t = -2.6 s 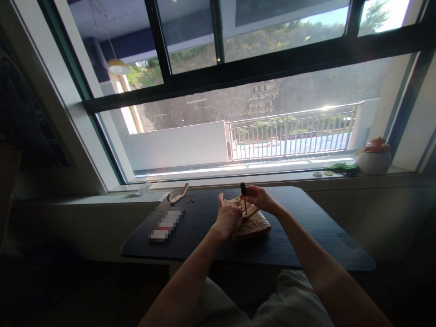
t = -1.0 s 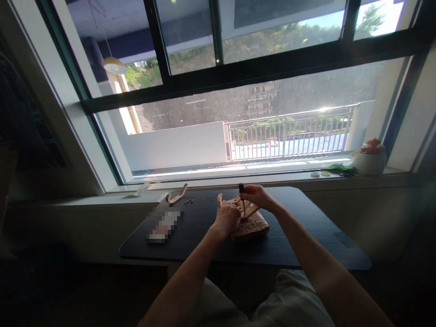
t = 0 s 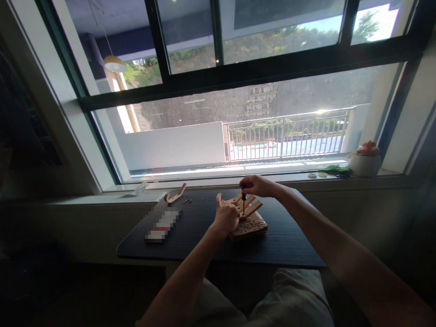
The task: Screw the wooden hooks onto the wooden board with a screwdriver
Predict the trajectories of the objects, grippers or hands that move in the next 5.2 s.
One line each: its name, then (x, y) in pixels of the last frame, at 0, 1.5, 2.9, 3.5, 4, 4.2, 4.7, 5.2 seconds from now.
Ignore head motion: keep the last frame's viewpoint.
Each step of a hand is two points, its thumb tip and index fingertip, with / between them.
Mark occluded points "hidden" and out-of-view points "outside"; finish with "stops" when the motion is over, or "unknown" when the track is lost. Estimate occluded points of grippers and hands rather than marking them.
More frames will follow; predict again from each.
left hand: (239, 216)/(239, 220) (239, 216)/(240, 219) (239, 216)/(240, 220) (224, 217)/(223, 207) (230, 221)/(226, 214) stops

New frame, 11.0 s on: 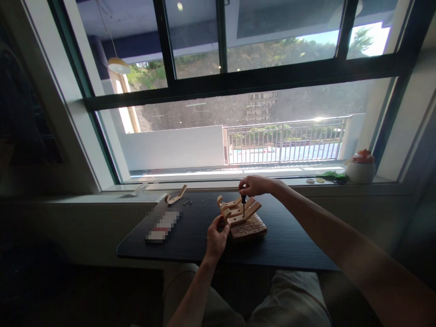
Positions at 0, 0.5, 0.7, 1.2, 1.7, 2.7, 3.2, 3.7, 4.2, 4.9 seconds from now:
black-handled screwdriver: (244, 199) (245, 199) (245, 199) (244, 200) (243, 200) (244, 199) (244, 199) (243, 200) (243, 203) (238, 207)
right hand: (242, 193)/(241, 193) (242, 194)/(243, 195) (244, 194)/(242, 194) (243, 194)/(240, 194) (239, 194)/(240, 194) (242, 194)/(241, 194) (242, 192)/(241, 193) (243, 194)/(241, 193) (238, 197)/(240, 198) (230, 200)/(231, 200)

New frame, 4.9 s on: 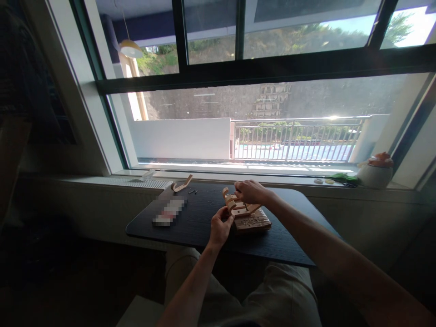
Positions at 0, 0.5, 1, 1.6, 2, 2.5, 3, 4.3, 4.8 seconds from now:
right hand: (237, 192)/(238, 192) (245, 191)/(247, 192) (247, 192)/(248, 192) (247, 192)/(247, 191) (249, 192)/(248, 191) (247, 189)/(246, 187) (245, 189)/(245, 187) (248, 186)/(245, 185) (249, 186)/(247, 185)

